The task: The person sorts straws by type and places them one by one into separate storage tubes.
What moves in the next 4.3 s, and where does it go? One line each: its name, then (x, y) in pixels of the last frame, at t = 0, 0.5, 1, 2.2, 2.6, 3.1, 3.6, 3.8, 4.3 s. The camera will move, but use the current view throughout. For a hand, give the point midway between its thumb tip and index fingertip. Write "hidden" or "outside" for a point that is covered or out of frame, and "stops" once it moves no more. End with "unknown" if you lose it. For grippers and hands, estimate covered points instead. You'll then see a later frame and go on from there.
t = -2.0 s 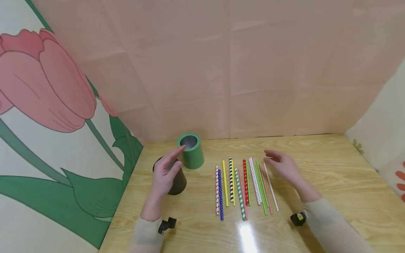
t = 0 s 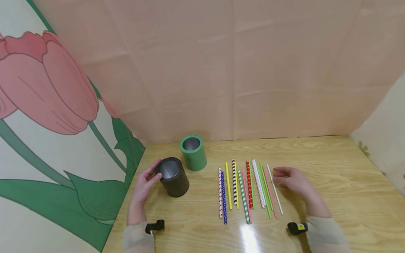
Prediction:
plain white straw: (275, 189) (275, 189) (275, 189) (275, 189) (275, 189) (275, 190) (276, 189) (278, 188) (277, 181)

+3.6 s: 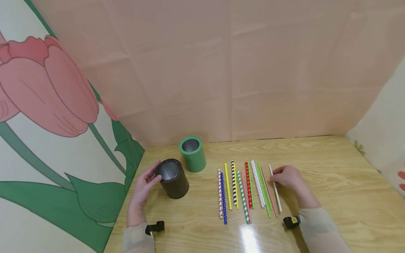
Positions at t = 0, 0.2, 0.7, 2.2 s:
plain white straw: (275, 188) (277, 187) (276, 180) (238, 159)
right hand: (281, 177) (281, 175) (284, 168) (253, 149)

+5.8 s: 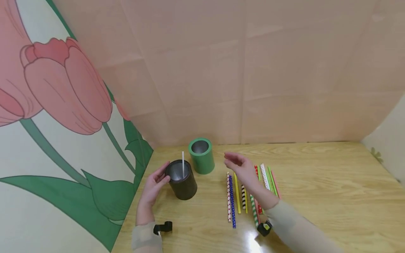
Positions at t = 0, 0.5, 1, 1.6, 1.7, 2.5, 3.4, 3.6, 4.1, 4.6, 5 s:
plain pink straw: (277, 187) (277, 187) (277, 187) (277, 187) (277, 187) (277, 187) (277, 187) (277, 187) (281, 194) stops
right hand: (233, 158) (265, 163) (284, 169) (287, 181) (287, 182) stops

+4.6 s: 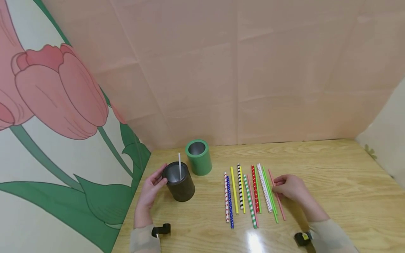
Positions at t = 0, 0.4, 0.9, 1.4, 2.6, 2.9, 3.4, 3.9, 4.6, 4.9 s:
plain pink straw: (277, 195) (278, 194) (279, 188) (283, 177) (224, 157) (208, 153) (191, 155) (186, 162) (184, 164) (184, 169)
right hand: (282, 187) (283, 185) (286, 177) (291, 168) (235, 152) (217, 149) (197, 152) (191, 158) stops

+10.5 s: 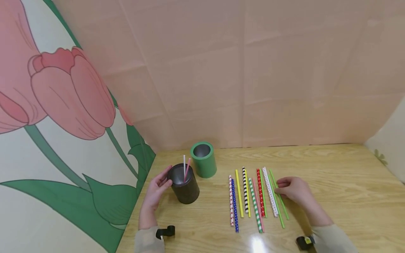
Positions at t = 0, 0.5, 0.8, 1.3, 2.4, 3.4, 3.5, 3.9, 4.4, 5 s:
plain green straw: (279, 195) (279, 194) (280, 194) (283, 193) (285, 189) (288, 177) (288, 176) (285, 170) (279, 166) (281, 166)
right hand: (285, 188) (285, 188) (286, 188) (288, 184) (293, 181) (294, 173) (294, 171) (292, 165) (288, 158) (290, 158)

